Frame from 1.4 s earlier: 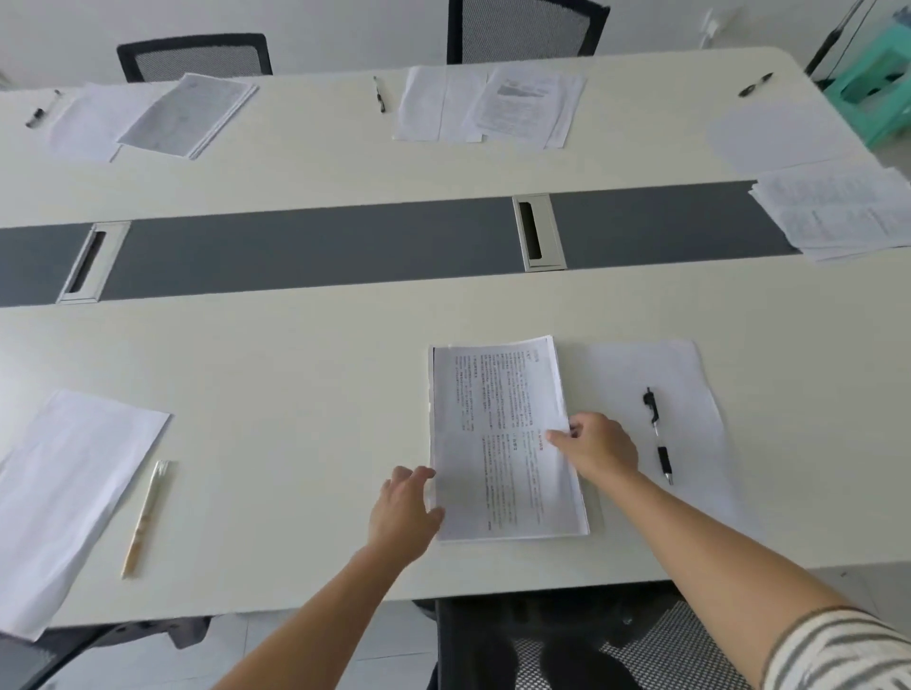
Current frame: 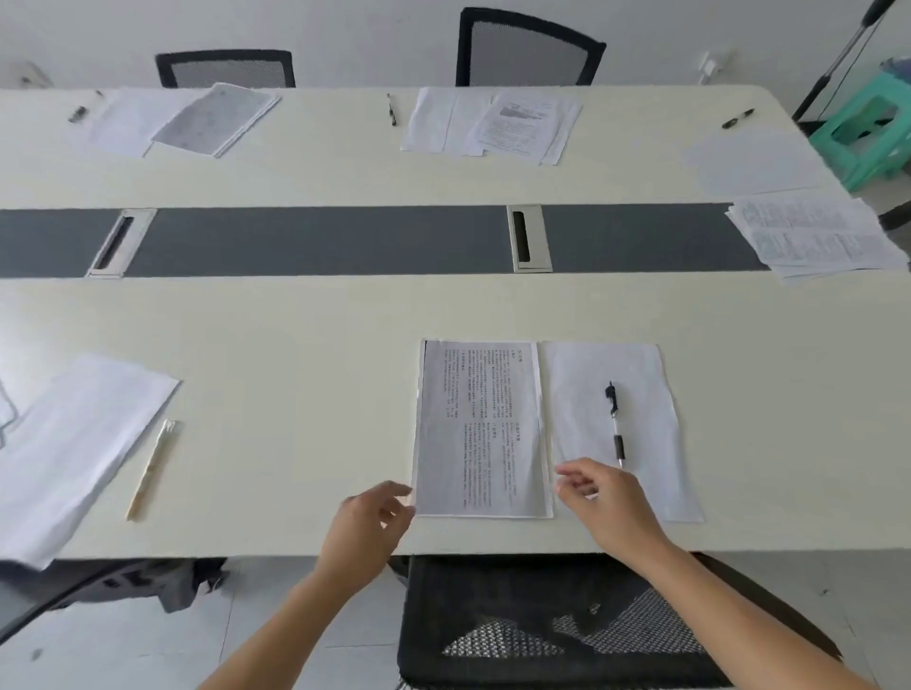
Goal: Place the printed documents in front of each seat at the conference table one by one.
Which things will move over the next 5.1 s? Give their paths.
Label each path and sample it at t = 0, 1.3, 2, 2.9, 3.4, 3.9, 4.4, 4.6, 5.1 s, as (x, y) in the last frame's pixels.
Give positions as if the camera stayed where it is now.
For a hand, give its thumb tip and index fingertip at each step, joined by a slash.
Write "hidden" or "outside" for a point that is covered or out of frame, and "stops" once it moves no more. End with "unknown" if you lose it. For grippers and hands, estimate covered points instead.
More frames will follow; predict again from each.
paper stack with bar chart: (6, 410) (6, 410) (6, 410) (6, 410) (6, 410) outside outside outside outside
white and yellow pen: (149, 468) (149, 468) (149, 468) (119, 435) (66, 435) (40, 437) stops
blank white sheet: (74, 452) (74, 452) (74, 452) (18, 436) outside outside stops
left hand: (410, 507)/(412, 494) outside outside outside outside outside outside outside outside
right hand: (556, 485)/(554, 473) outside outside (83, 458)/(100, 456) (34, 464)/(54, 462) outside outside outside outside

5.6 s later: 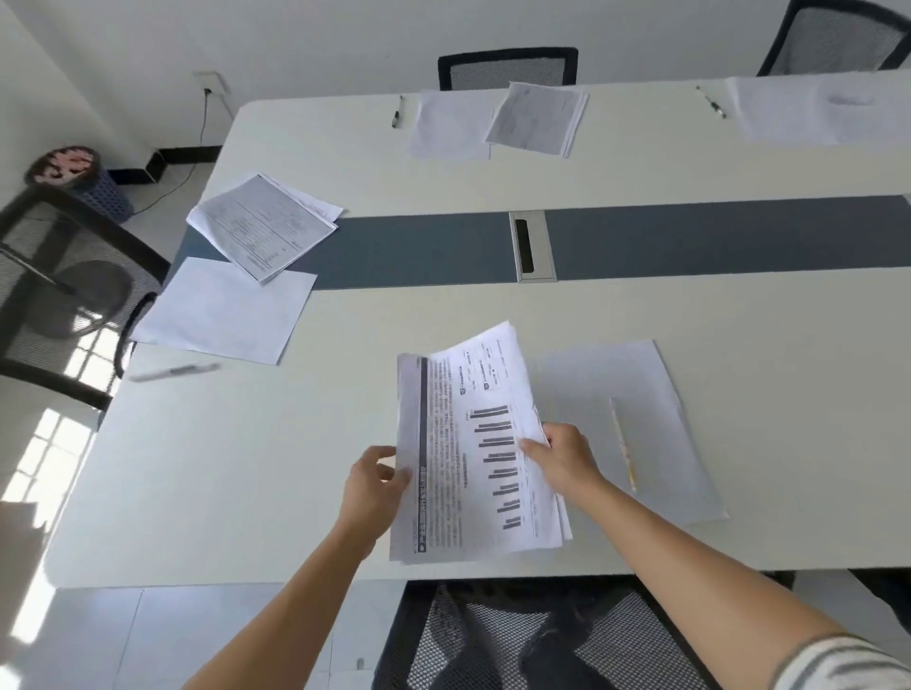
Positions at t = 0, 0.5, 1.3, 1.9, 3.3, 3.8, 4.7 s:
left hand: (405, 466)/(399, 454) (481, 559)/(477, 498) (467, 510)/(444, 474) (482, 538)/(465, 487) (456, 536)/(457, 522) outside outside
right hand: (523, 440)/(543, 457) (592, 454)/(600, 430) (551, 508)/(549, 468) (570, 504)/(567, 463) (600, 543)/(599, 526) outside outside

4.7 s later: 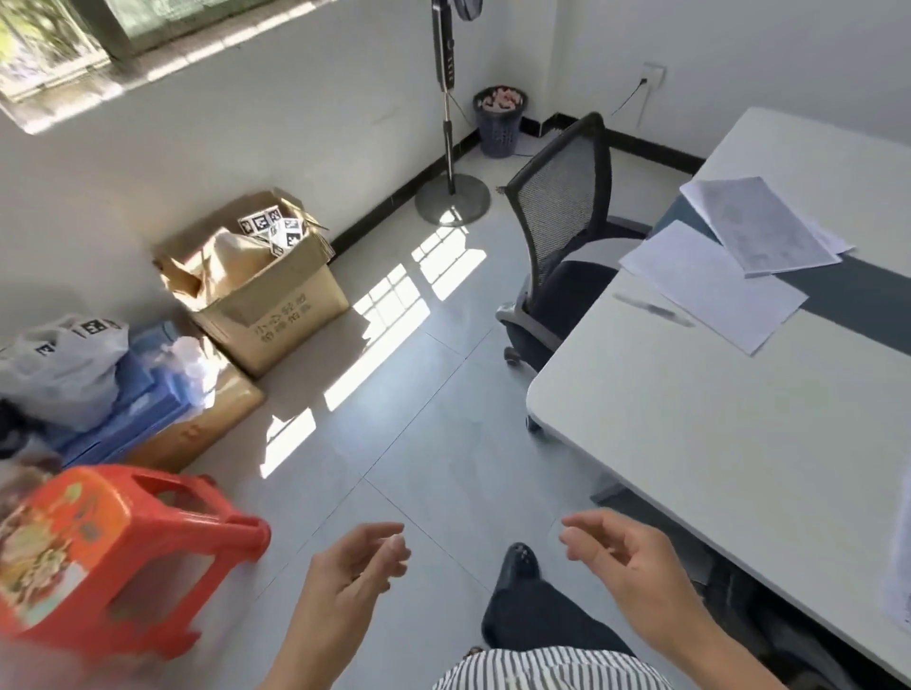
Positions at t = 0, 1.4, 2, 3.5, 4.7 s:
stack of printed table forms: (762, 223) (762, 223) (762, 223) (736, 220) (768, 187)
left hand: (404, 545)/(406, 535) (411, 63)/(417, 86) (519, 39)/(523, 39) (698, 168)/(723, 178) (787, 127)/(797, 139)
right hand: (566, 538)/(560, 531) (458, 105)/(460, 114) (548, 71)/(552, 66) (728, 185)/(722, 194) (748, 149)/(770, 146)

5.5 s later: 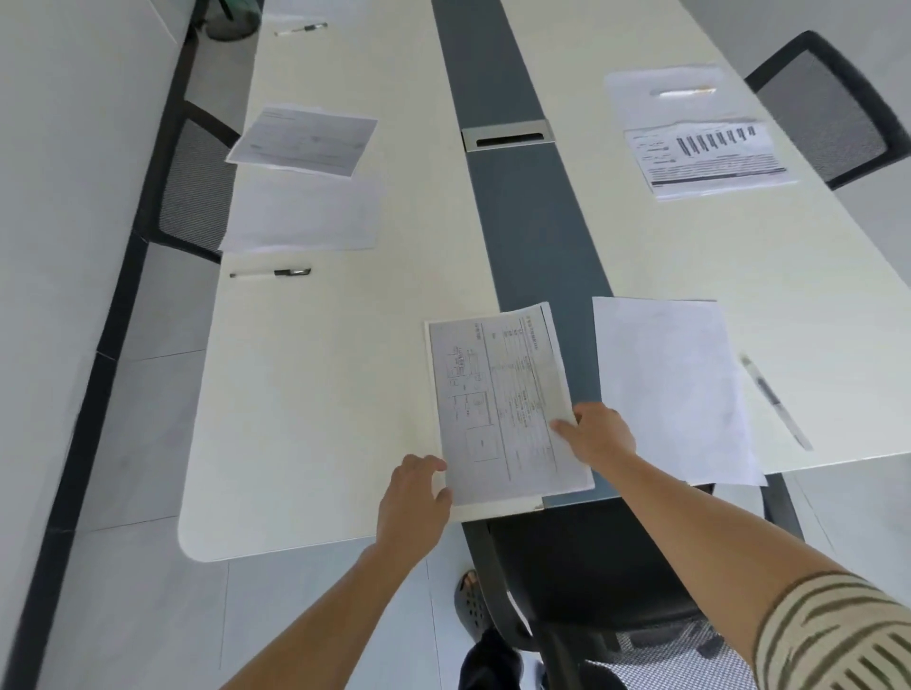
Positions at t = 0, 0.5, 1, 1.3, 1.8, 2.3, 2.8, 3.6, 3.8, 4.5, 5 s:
blank white sheet: (673, 390) (642, 388) (644, 387) (643, 389) (642, 378) stops
translucent gray pen: (774, 401) (774, 401) (774, 401) (774, 401) (760, 397) (640, 395) stops
left hand: (444, 480)/(443, 457) (500, 482)/(494, 449) (503, 483)/(496, 448) (505, 485)/(496, 447) (503, 487)/(496, 448) (503, 487)/(495, 447) (519, 493)/(515, 481) outside outside outside outside
right hand: (552, 419)/(563, 428) (627, 452)/(641, 409) (621, 449)/(637, 408) (627, 444)/(646, 407) (774, 421)/(771, 413) (656, 407)/(655, 404) (648, 482)/(641, 476) outside outside outside outside

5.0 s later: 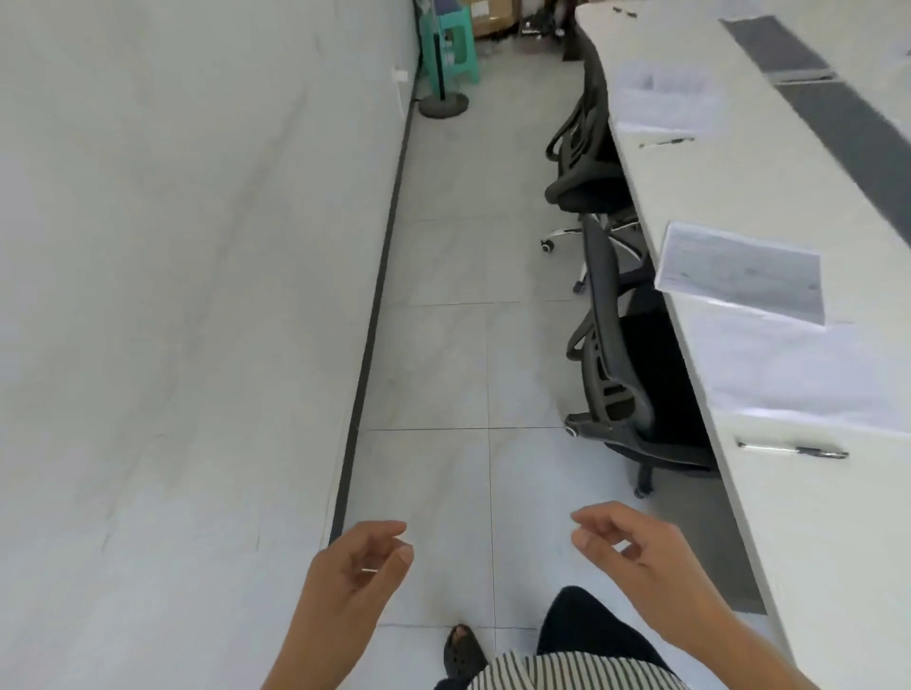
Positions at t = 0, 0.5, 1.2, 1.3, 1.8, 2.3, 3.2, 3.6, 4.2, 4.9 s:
stack of technical drawings: (743, 272) (743, 272) (743, 272) (743, 272) (743, 272) (736, 267) (775, 231) (755, 258) (745, 260) (746, 263)
blank white sheet: (790, 367) (790, 367) (790, 367) (790, 367) (790, 367) (790, 367) (790, 367) (790, 367) (785, 363) (789, 343)
left hand: (406, 556)/(411, 537) (486, 278)/(491, 268) (562, 129)/(566, 135) (589, 123)/(595, 133) (675, 190)/(680, 192) (657, 241)/(690, 245) (755, 182)/(768, 180) (719, 194)/(729, 197) (689, 241)/(717, 243) (684, 252)/(715, 251)
right hand: (573, 537)/(569, 526) (577, 310)/(577, 305) (610, 212)/(615, 209) (624, 217)/(628, 214) (717, 255)/(724, 278) (747, 263)/(734, 279) (769, 232)/(774, 240) (762, 265)/(747, 272) (718, 327)/(766, 348) (720, 320)/(769, 334)

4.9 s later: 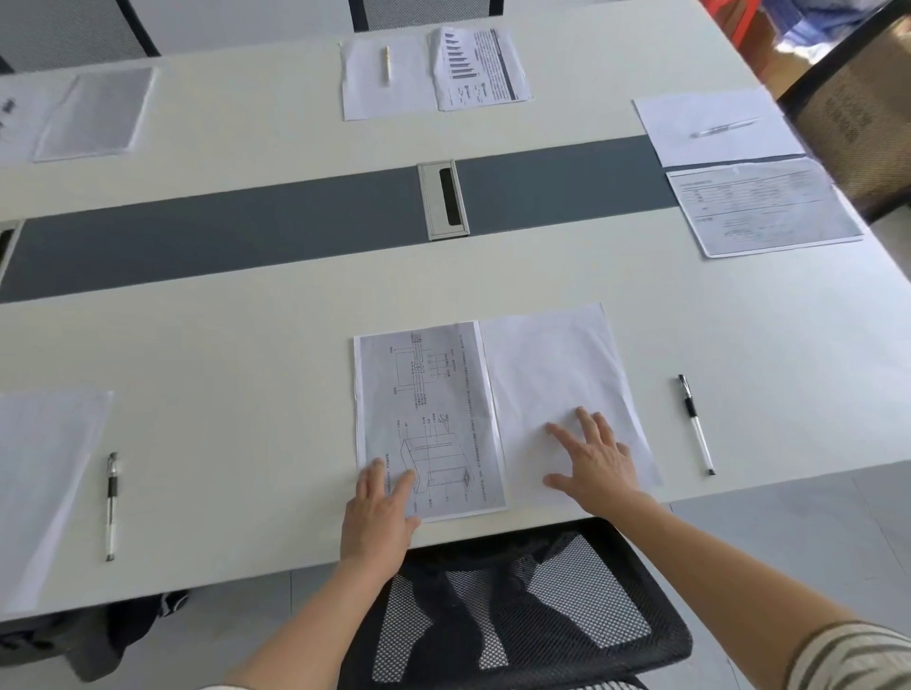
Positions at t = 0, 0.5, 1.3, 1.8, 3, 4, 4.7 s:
white pen with black grip: (696, 424) (695, 420) (569, 408) (567, 424) hidden hidden hidden
left hand: (419, 510)/(413, 463) (419, 510)/(412, 462) (422, 511)/(412, 463) (384, 554)/(387, 540) outside outside outside
right hand: (543, 474)/(550, 418) (694, 442)/(707, 429) (570, 433)/(578, 420) (501, 496)/(499, 493) outside outside outside

